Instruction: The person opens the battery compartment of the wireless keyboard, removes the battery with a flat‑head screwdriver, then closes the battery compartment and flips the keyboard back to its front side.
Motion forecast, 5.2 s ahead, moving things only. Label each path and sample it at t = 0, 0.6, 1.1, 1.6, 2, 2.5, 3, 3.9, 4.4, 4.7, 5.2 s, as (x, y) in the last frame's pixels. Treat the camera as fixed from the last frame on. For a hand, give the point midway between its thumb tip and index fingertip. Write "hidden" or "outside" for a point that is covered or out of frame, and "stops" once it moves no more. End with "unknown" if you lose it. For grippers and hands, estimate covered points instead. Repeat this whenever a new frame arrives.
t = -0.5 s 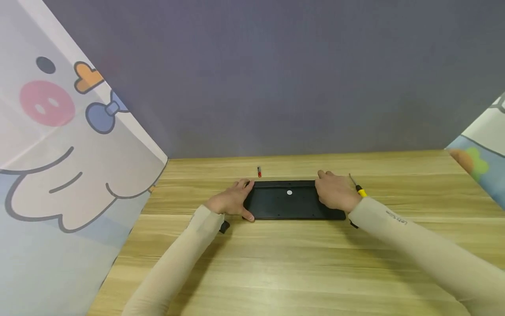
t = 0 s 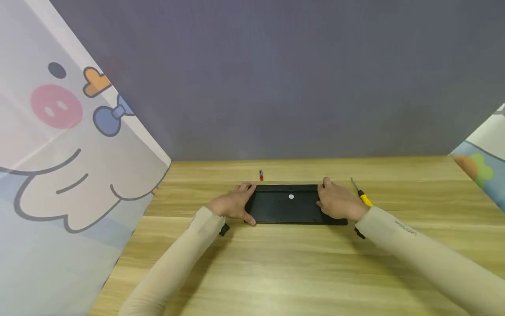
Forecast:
black wireless keyboard: (297, 205) (297, 205) (297, 205) (297, 205) (293, 202) (287, 183) (287, 179) (294, 176) (306, 177) (312, 176) (316, 182)
left hand: (256, 205) (255, 205) (250, 203) (245, 204) (244, 203) (247, 201) (248, 201) (271, 201) (291, 202) (297, 205) (293, 206)
right hand: (322, 198) (321, 200) (279, 208) (273, 207) (276, 205) (280, 179) (284, 176) (298, 173) (312, 172) (317, 175) (325, 179)

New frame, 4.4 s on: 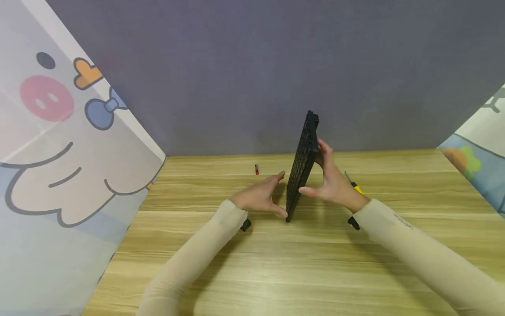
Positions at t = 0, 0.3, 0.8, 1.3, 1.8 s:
black wireless keyboard: (302, 168) (307, 168) (311, 173) (305, 179) (295, 195)
left hand: (287, 194) (293, 197) (289, 197) (274, 200) (260, 205)
right hand: (308, 163) (313, 165) (320, 170) (337, 168) (338, 191)

